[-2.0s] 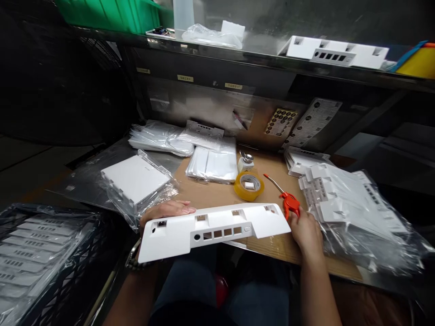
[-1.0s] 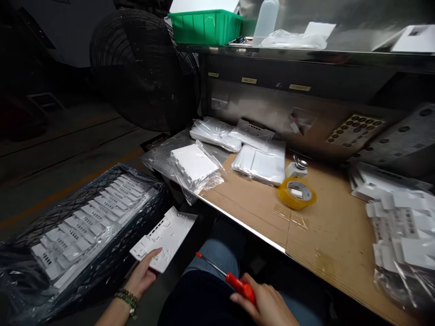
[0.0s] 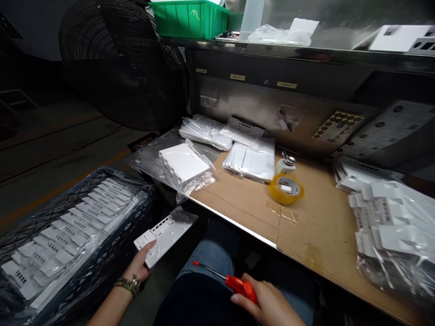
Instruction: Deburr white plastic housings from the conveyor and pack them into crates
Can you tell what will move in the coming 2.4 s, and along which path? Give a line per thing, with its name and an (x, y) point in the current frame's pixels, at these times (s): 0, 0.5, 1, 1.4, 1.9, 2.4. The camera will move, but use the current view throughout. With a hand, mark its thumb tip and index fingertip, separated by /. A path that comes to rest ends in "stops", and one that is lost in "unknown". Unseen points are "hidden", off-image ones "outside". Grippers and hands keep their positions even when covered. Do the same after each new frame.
white plastic housing: (167, 235) (182, 237) (202, 239) (280, 235) (333, 240) (325, 241)
orange air blow gun: (241, 287) (263, 288) (337, 211) (371, 209) stops
right hand: (232, 300)/(238, 300) (248, 303)/(249, 299) (327, 203)/(343, 203) (339, 257)/(306, 243) (403, 279)/(362, 255) (392, 275)/(355, 254)

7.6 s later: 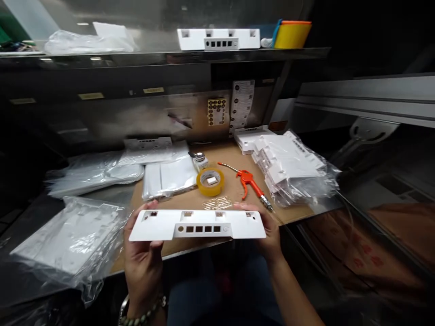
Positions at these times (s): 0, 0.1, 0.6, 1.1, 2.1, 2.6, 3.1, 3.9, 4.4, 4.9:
white plastic housing: (198, 225) (201, 228) (223, 230) (204, 224) (204, 226) (208, 218) (210, 227) (186, 233) (138, 235) (133, 241)
small white wiping pad: (211, 180) (211, 180) (211, 180) (211, 180) (211, 180) (211, 180) (211, 180) (211, 180) (208, 181) (199, 157)
left hand: (156, 234)/(145, 207) (161, 239)/(148, 210) (177, 256)/(163, 218) (126, 248)/(154, 218) (128, 247)/(154, 217) (168, 224)/(168, 213) (179, 235)/(182, 230) (136, 225)/(158, 211) (76, 254)/(88, 231) (88, 246)/(103, 218)
right hand: (244, 221)/(243, 209) (243, 222)/(243, 211) (254, 225)/(256, 214) (264, 227)/(263, 209) (258, 237)/(254, 221) (255, 236)/(252, 219) (257, 223)/(257, 203) (242, 230)/(231, 229) (211, 183)/(208, 181) (201, 154)/(200, 156)

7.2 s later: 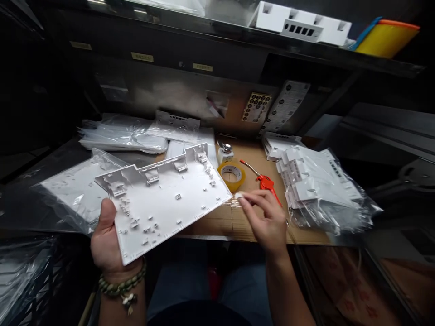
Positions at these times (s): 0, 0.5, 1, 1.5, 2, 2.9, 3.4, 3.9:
white plastic housing: (169, 201) (171, 207) (183, 228) (194, 224) (188, 229) (119, 225) (109, 264) (102, 293)
orange air blow gun: (266, 184) (266, 184) (266, 184) (266, 184) (266, 184) (267, 184) (267, 214) (207, 288)
small white wiping pad: (239, 195) (230, 205) (239, 172) (239, 178) (190, 191) (233, 177) stops
left hand: (106, 203)/(130, 182) (116, 206)/(141, 185) (124, 213)/(143, 192) (158, 215)/(164, 188) (180, 217)/(171, 191) (58, 239)/(87, 206) unknown
right hand: (245, 198)/(242, 193) (236, 208)/(232, 203) (246, 176)/(241, 172) (242, 183)/(242, 180) (196, 201)/(190, 194) (265, 184)/(266, 179) (263, 223)/(243, 218) (199, 306)/(210, 302)

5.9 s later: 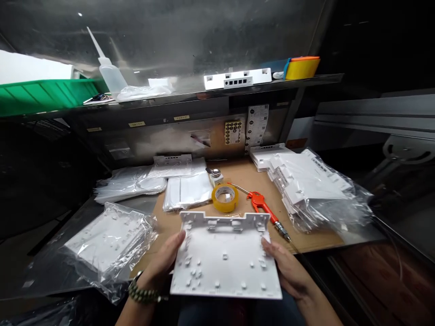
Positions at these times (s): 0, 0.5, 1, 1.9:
white plastic housing: (225, 255) (277, 219) (275, 222) (223, 229)
left hand: (189, 230)/(194, 237) (192, 197)/(192, 193) (191, 193)/(182, 188) unknown
right hand: (260, 240)/(246, 239) (318, 232)/(304, 221) (310, 231)/(299, 222) (258, 213)/(246, 211)

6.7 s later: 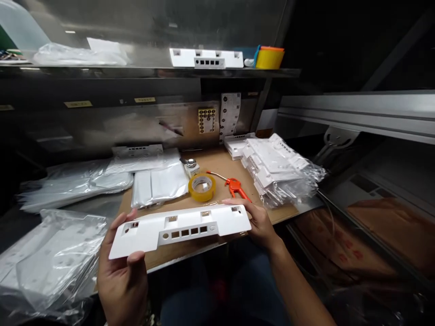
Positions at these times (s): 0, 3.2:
white plastic housing: (182, 230) (161, 242)
left hand: (140, 246)/(124, 217) (111, 263)/(107, 229)
right hand: (236, 213)/(227, 201) (212, 205)/(211, 200)

